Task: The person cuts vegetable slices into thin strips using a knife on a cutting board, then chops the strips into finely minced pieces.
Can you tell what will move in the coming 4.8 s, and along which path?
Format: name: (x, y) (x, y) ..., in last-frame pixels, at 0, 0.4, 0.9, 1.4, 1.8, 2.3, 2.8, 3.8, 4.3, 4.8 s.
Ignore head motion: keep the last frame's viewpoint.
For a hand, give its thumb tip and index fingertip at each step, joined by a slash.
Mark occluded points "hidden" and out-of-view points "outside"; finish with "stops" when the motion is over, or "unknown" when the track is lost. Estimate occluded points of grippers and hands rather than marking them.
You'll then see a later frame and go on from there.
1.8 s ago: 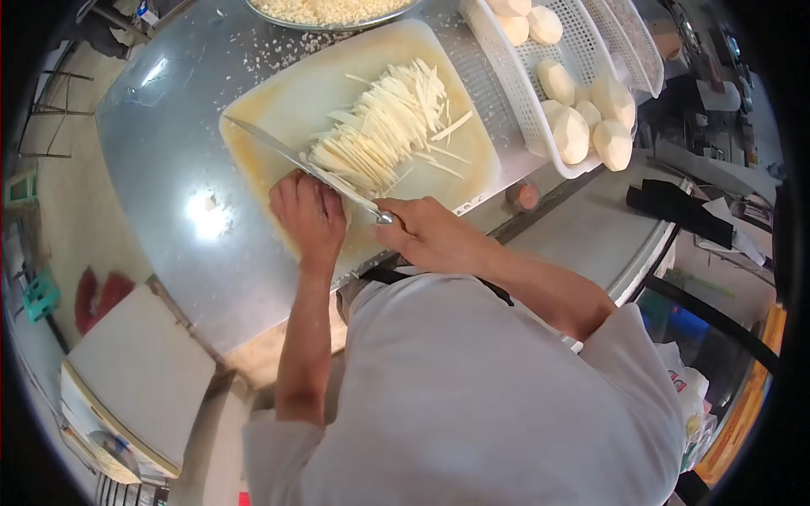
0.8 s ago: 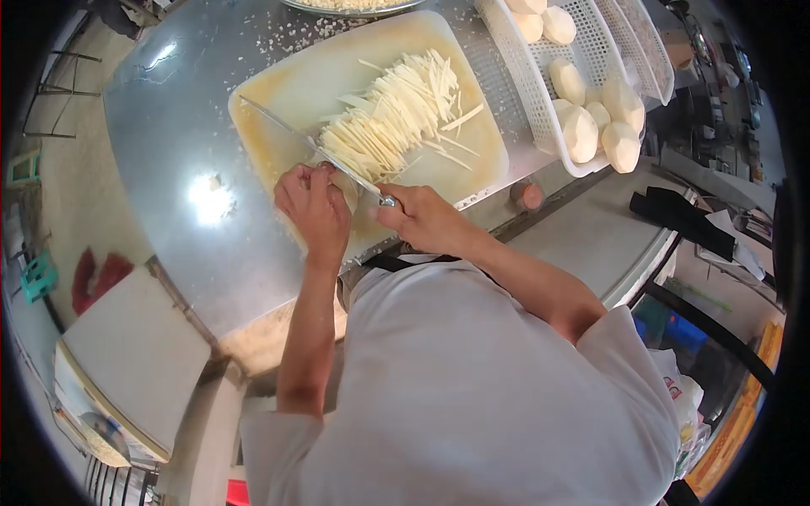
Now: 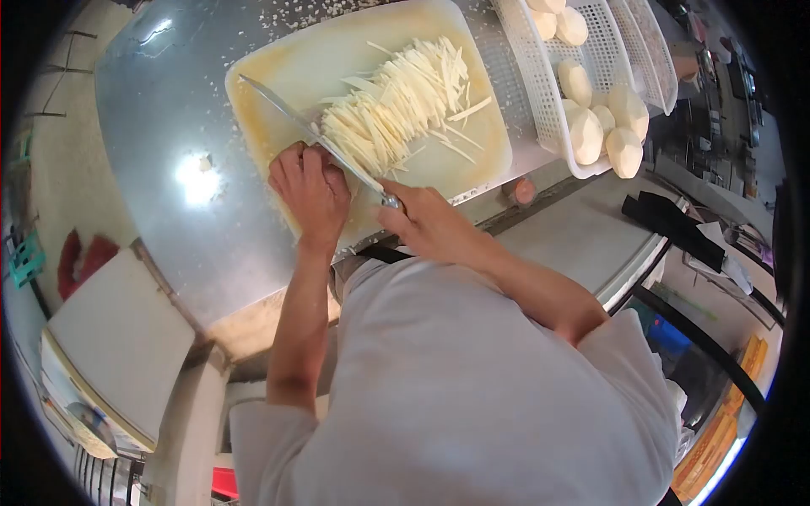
steel cleaver with wooden handle: (325, 143) (322, 141) (321, 145) (326, 152) (323, 148) (322, 144) (318, 153) (317, 162) (309, 164) (312, 173)
left hand: (329, 168)/(325, 154) (326, 167)/(321, 152) (324, 166)/(320, 152) (325, 168)/(320, 154) (320, 173)/(318, 154) (318, 191)/(322, 164) (320, 194)/(321, 168) (313, 189)/(320, 174) (307, 193)/(313, 180) (309, 204)/(317, 187)
right hand: (380, 217)/(384, 198) (375, 209)/(382, 197) (369, 213)/(376, 205) (379, 228)/(379, 205) (376, 213)/(378, 190) (373, 210)/(380, 202) (370, 217)/(372, 205) (374, 230)/(372, 217) (362, 230)/(373, 225) (368, 237)/(376, 231)

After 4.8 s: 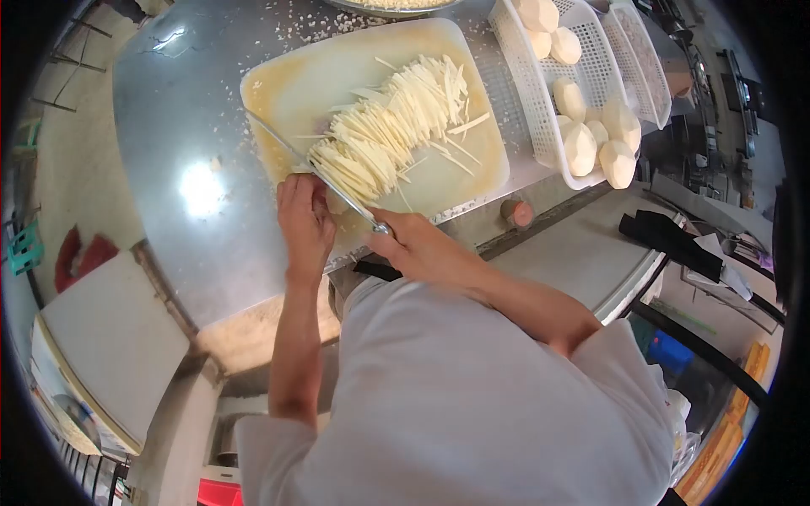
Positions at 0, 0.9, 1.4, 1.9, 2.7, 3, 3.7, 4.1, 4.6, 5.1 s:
steel cleaver with wooden handle: (319, 173) (324, 159) (324, 165) (322, 172) (307, 172) (301, 175) (296, 180) (298, 180) (386, 150) (351, 210)
left hand: (314, 206)/(322, 189) (322, 193)/(328, 175) (319, 192)/(325, 177) (315, 197)/(320, 186) (310, 200)/(313, 191) (308, 203)/(311, 192) (310, 203)/(310, 190) (304, 202)/(293, 186) (372, 189)/(362, 186) (386, 136)/(376, 133)
right hand: (370, 235)/(378, 233) (369, 227)/(375, 217) (373, 226)/(384, 224) (365, 231)/(378, 231) (355, 224)/(357, 212) (353, 234)/(354, 213) (347, 232)/(352, 222) (353, 234)/(365, 230) (438, 225)/(445, 207) (416, 242)/(418, 227)

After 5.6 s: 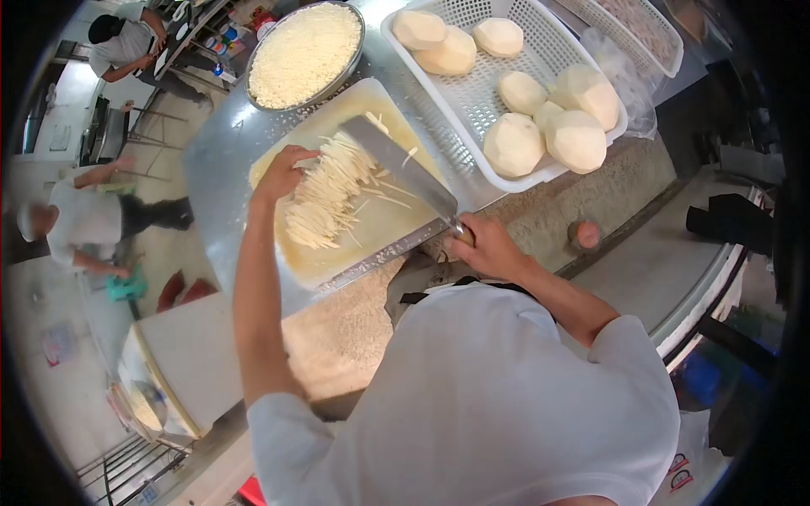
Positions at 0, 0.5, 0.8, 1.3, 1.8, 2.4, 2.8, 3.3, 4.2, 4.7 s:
steel cleaver with wooden handle: (408, 176) (406, 144) (401, 143) (410, 138) (412, 140) (406, 141) (394, 146) (393, 145) (390, 146) (426, 164)
pile of pale vegetable strips: (332, 185) (332, 185) (332, 185) (332, 185) (332, 185) (332, 185) (332, 185) (332, 185) (337, 169) (354, 157)
left hand: (303, 170)/(312, 160) (294, 171)/(290, 168) (304, 176)/(297, 191) (380, 205)/(386, 170) (389, 203)/(393, 184) (397, 199)/(388, 194) (401, 203)/(387, 203) (332, 187)/(333, 194) (300, 184)/(290, 193) (347, 162)/(293, 164)
right hand: (452, 245)/(461, 236) (433, 194)/(442, 191) (432, 192)/(442, 188) (433, 191)/(443, 196) (434, 192)/(442, 195) (430, 191)/(439, 194) (426, 197)/(440, 194) (429, 191)/(441, 181) (424, 189)/(419, 187) (461, 201)/(462, 211)

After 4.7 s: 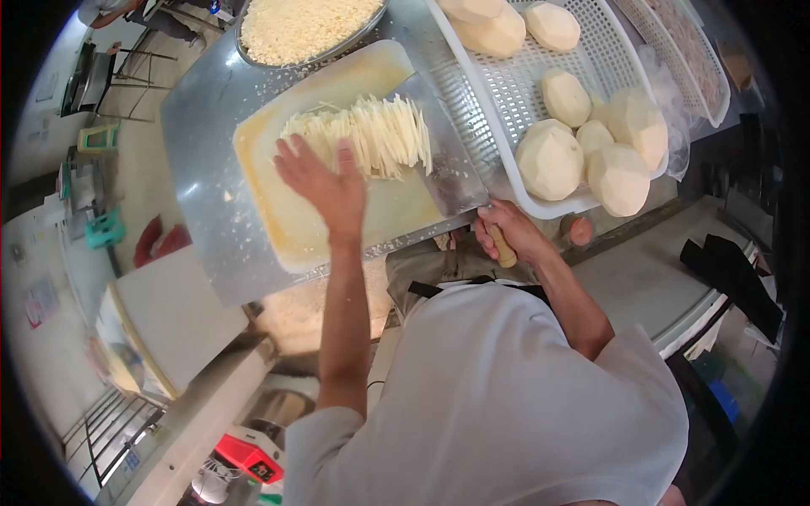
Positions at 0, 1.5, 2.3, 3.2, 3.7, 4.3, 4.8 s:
steel cleaver with wooden handle: (445, 158) (429, 219) (347, 181) (368, 180) (366, 178) (373, 176) (376, 181)
pile of pale vegetable strips: (361, 137) (316, 157) (309, 170) (320, 177) stops
left hand: (353, 144)/(286, 139) (351, 193)/(273, 182) (287, 180)/(274, 165) (286, 162)/(279, 177) (253, 154)/(258, 139) (318, 97)/(322, 94) (288, 93)/(285, 93)
right hand: (479, 209)/(477, 219) (484, 272)/(479, 270) (328, 265)/(359, 223) (363, 258)/(368, 249) (361, 259)/(366, 245) (367, 252)/(373, 240) (370, 250)/(378, 239)

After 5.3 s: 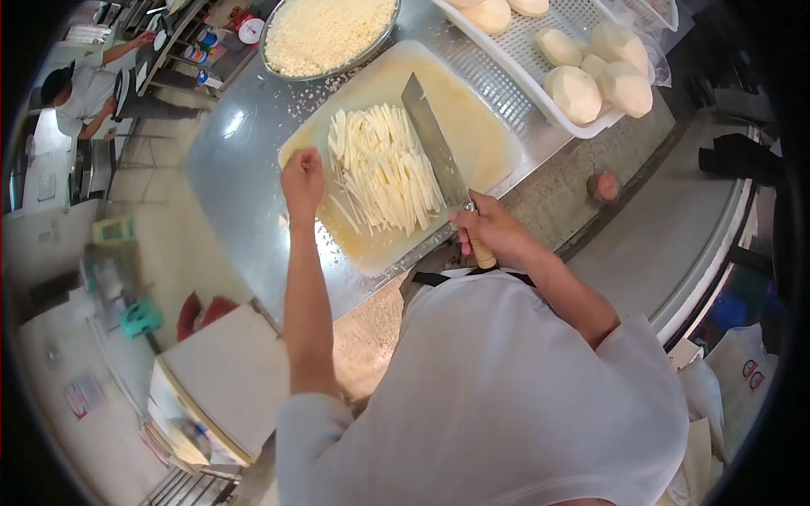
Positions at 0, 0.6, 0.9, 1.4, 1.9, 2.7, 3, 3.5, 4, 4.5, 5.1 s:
steel cleaver with wooden handle: (438, 151) (440, 149) (438, 147) (431, 145) (408, 154) (430, 170) (449, 165) (432, 173) (471, 164) (440, 156) (488, 114)
pile of pale vegetable strips: (383, 168) (383, 168) (385, 168) (387, 167) (374, 158) (376, 162) (380, 162) (385, 156) (379, 152) (374, 166) (378, 161)
left hand: (313, 158)/(315, 151) (313, 138)/(316, 129) (332, 173)/(331, 169) (335, 165)/(330, 163) (395, 154)/(337, 148) (347, 190)/(322, 156) (387, 232)/(370, 191) (408, 193)/(362, 146) (410, 186)/(375, 146) (359, 143)/(328, 127) (354, 113)/(348, 111)
right hand: (452, 217)/(448, 211) (453, 217)/(449, 208) (453, 218)/(453, 209) (448, 223)/(442, 209) (406, 232)/(423, 211) (407, 242)/(406, 236) (450, 234)/(448, 233) (402, 243)/(401, 239) (479, 234)/(475, 230) (489, 222)/(479, 223) (524, 168)/(509, 142)

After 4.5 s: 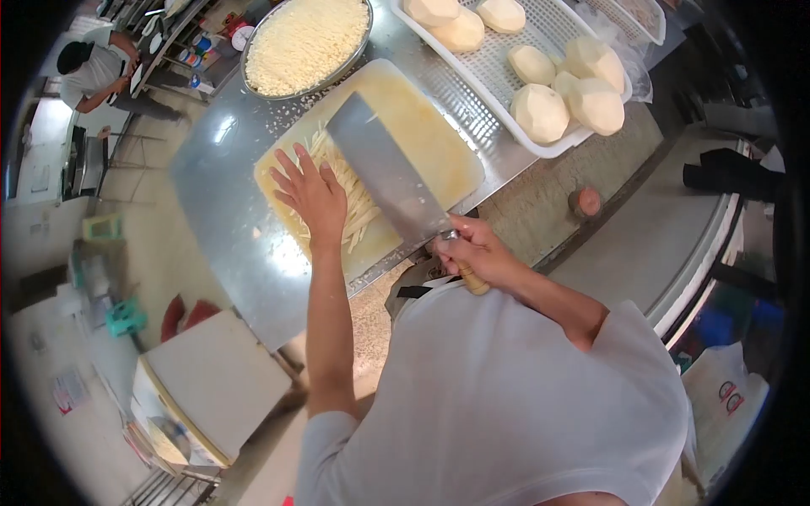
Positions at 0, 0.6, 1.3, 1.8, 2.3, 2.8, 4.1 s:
steel cleaver with wooden handle: (392, 178) (446, 135) (420, 133) (415, 139) (400, 140) (427, 131) (404, 138)
pile of pale vegetable strips: (337, 185) (346, 177) (348, 174) (350, 173) (325, 180) (350, 177) (357, 186)
left hand: (324, 163)/(296, 146) (323, 132)/(320, 129) (385, 168)/(351, 132) (385, 217)/(347, 177) (326, 172)/(342, 150) (355, 167)/(332, 142) (345, 132)/(342, 120)
right hand: (438, 243)/(429, 244) (480, 189)/(468, 163) (452, 187)/(455, 175) (448, 193)/(451, 179) (477, 177)/(463, 199) (456, 187)/(458, 182) (437, 185)/(439, 175)

